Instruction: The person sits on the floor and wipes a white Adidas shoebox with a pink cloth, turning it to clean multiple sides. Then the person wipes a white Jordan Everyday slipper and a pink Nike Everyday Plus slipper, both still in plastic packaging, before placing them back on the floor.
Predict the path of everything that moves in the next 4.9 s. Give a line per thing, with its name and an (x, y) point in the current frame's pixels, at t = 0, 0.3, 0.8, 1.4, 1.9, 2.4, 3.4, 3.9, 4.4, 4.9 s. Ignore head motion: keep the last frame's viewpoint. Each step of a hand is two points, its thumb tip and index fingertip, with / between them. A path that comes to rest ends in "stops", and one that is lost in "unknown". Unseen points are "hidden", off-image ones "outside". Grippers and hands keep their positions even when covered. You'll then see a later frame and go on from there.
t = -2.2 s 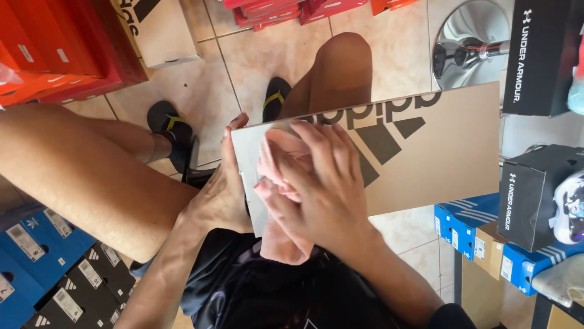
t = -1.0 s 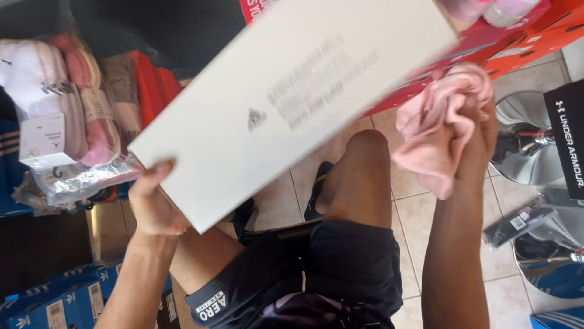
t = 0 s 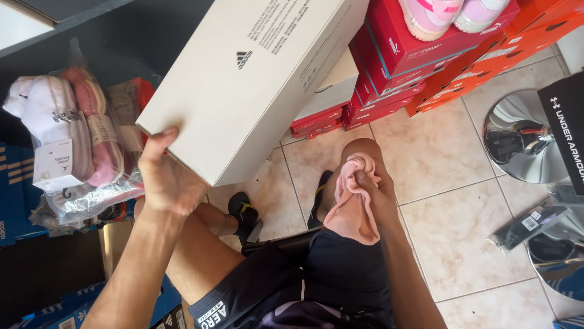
white Adidas shoebox: (255, 78) (250, 87) (289, 94) (315, 83) (282, 91) (253, 53) (279, 44) (341, 37) (347, 36) (348, 27)
pink cloth: (354, 199) (353, 192) (351, 216) (377, 201) (289, 232) (422, 95) (447, 87) (459, 83) (455, 81) (453, 105)
left hand: (167, 116)/(199, 105) (159, 138)/(192, 120) (252, 202)/(249, 176) (301, 195)/(261, 163) (226, 178)/(204, 147) (173, 107)/(181, 65) (165, 71)/(192, 30) (199, 7)/(215, 10) (225, 3)/(246, 5) outside/(243, 7)
right hand: (349, 169)/(349, 161) (354, 165)/(365, 152) (331, 175)/(334, 132) (366, 172)/(366, 132) (283, 202)/(317, 146) (416, 70)/(458, 25) unknown

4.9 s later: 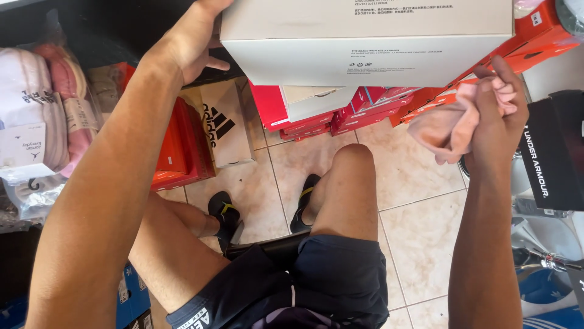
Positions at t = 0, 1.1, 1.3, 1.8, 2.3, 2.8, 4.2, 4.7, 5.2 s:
white Adidas shoebox: (365, 38) (366, 73) (365, 70) (363, 68) (368, 77) stops
pink cloth: (454, 123) (372, 206) (376, 202) (380, 201) (396, 237) (330, 316) outside outside outside
left hand: outside/(258, 4) (260, 10)/outside (260, 10)/(250, 0) (249, 6)/outside (222, 256)/(218, 194) (319, 328)/(332, 276) outside unknown
right hand: (486, 81)/(496, 61) (383, 179)/(415, 143) (388, 174)/(422, 134) (393, 172)/(431, 138) (400, 211)/(418, 188) (294, 306)/(283, 266) outside outside outside/(310, 320)

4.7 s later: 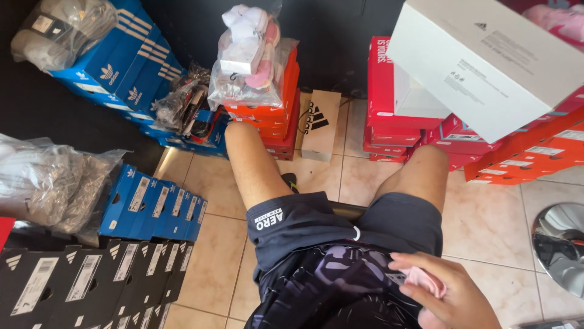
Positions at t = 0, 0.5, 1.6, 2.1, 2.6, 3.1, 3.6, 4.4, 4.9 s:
pink cloth: (423, 281) (390, 262) (395, 232) (401, 240) (395, 219) (448, 279) (435, 265) (425, 205) (394, 214)
white Jordan Everyday sock pack: (244, 39) (244, 39) (244, 39) (243, 36) (332, 68) (419, 163) (335, 181) (369, 211) (362, 210)
right hand: (402, 286)/(393, 260) (376, 265)/(368, 243) (381, 212)/(374, 220) (382, 212)/(382, 222) (390, 202)/(382, 192) (476, 244)/(429, 210) (445, 237)/(431, 220) (430, 212)/(462, 177) (386, 209)/(398, 187)

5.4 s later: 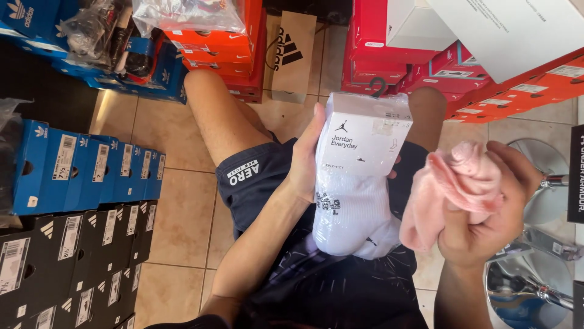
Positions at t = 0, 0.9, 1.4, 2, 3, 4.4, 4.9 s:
pink cloth: (449, 190) (384, 174) (432, 172) (419, 163) (425, 183) hidden hidden
white Jordan Everyday sock pack: (359, 174) (357, 177) (358, 181) (362, 176) (357, 180) (329, 78) (299, 54)
left hand: (319, 105)/(390, 119) (329, 109)/(385, 121) (328, 122)/(386, 127) (325, 114)/(387, 117) (343, 168)/(367, 157) (309, 43)/(338, 47) (284, 36)/(300, 42)
right hand: (457, 193)/(483, 158) (374, 169)/(364, 163) (416, 160)/(417, 152) (403, 157)/(399, 142) (409, 156)/(426, 148) (343, 131)/(342, 126) (323, 187)/(320, 184)

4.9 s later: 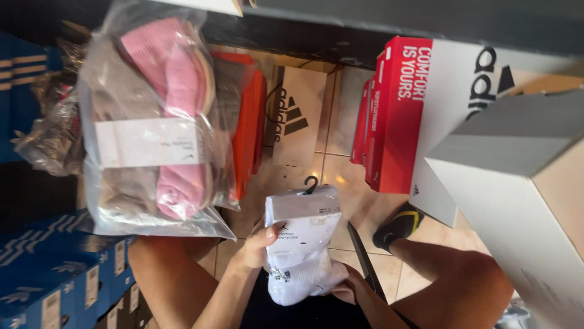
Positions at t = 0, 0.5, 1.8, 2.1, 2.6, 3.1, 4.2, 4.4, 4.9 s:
white Jordan Everyday sock pack: (301, 245) (294, 269) outside outside outside outside outside outside outside
left hand: (283, 234)/(302, 216) (268, 246)/(302, 242) outside outside outside outside outside outside outside
right hand: (324, 291)/(321, 283) (297, 271)/(294, 261) outside outside outside outside outside outside outside

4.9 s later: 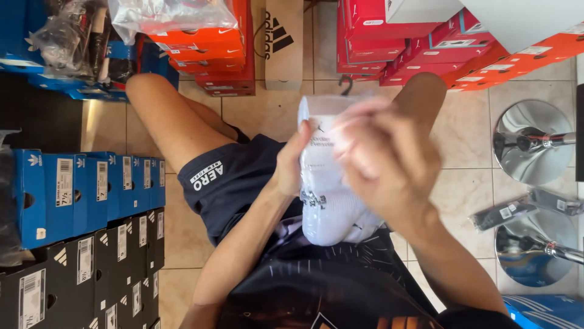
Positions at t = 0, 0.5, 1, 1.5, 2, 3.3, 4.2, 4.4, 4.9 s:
pink cloth: (358, 139) (348, 163) (381, 139) (338, 161) (339, 165) outside outside outside (282, 34)
white Jordan Everyday sock pack: (330, 172) (323, 165) (334, 168) (320, 166) (321, 168) (310, 14) (256, 16) outside outside
left hand: (304, 121)/(346, 126) (296, 121)/(343, 126) (304, 122)/(351, 118) (299, 123)/(343, 127) (297, 126)/(346, 131) outside outside outside outside
right hand: (349, 144)/(346, 133) (352, 158)/(335, 159) (371, 136)/(368, 123) (342, 151)/(330, 146) (336, 157)/(327, 159) outside outside (212, 4)/outside (276, 36)/(280, 11)

